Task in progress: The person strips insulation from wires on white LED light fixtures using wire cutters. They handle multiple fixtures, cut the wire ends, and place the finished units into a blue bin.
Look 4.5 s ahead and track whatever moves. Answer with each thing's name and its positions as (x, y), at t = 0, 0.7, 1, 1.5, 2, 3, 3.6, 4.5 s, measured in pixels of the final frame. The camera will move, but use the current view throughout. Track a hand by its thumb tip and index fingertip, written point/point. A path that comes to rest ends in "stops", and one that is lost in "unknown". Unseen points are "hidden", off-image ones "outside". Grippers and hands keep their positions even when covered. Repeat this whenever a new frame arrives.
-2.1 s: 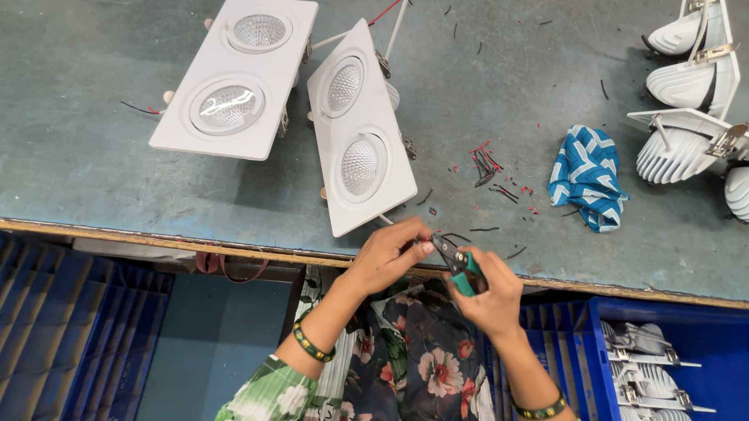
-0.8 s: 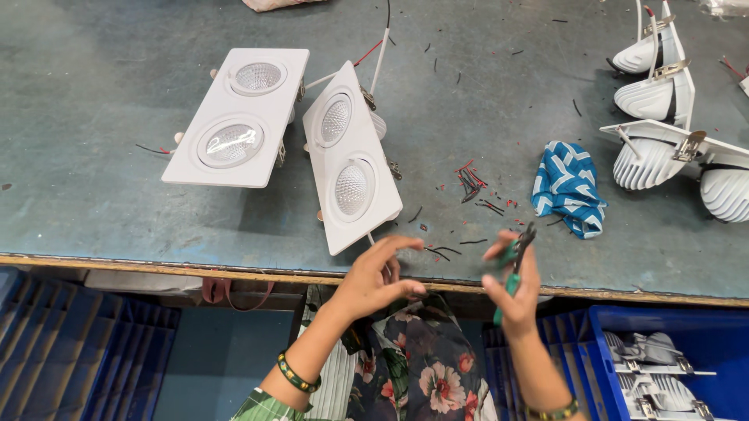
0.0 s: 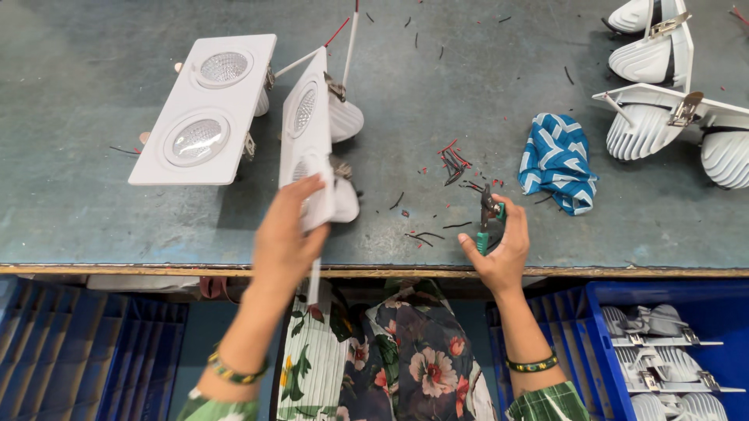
green-handled wire cutters: (489, 222) (492, 219) (485, 222) (461, 224) (427, 224) (429, 225) (436, 222) (434, 196)
white twin LED light fixture: (314, 146) (276, 164) (279, 164) (294, 168) stops
left hand: (321, 223)/(317, 181) (374, 135)/(357, 100) (386, 95)/(392, 78) (394, 205)/(397, 198) (391, 200)/(394, 194) (398, 204)/(398, 198) (395, 200)/(396, 197) (399, 202)/(394, 189)
right hand: (462, 233)/(496, 197) (462, 234)/(496, 197) (458, 234)/(491, 198) (446, 242)/(474, 199) (416, 249)/(436, 201) (416, 242)/(434, 209) (420, 242)/(445, 199) (409, 211)/(418, 188)

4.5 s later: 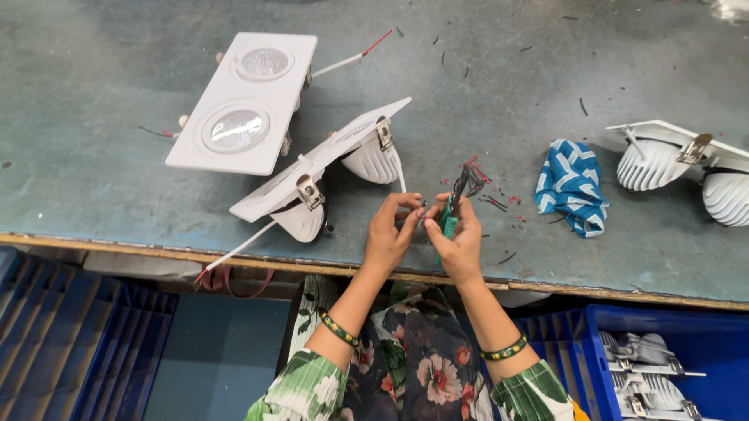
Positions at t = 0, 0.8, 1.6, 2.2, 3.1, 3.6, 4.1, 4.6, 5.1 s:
green-handled wire cutters: (453, 208) (468, 204) (441, 230) (441, 231) (441, 233) (445, 235) (448, 242) (469, 232) (458, 250)
left hand: (419, 210)/(415, 198) (429, 219)/(428, 210) (410, 210)/(414, 206) (415, 212)/(417, 208) (414, 213)/(417, 209) (417, 211)/(419, 208) (423, 206)/(419, 208) stops
right hand: (427, 220)/(439, 199) (443, 218)/(456, 198) (436, 250)/(450, 207) (438, 248)/(450, 212) (439, 249)/(450, 216) (444, 243)/(453, 221) (434, 261)/(438, 239) (469, 255)/(446, 229) (444, 268)/(466, 233)

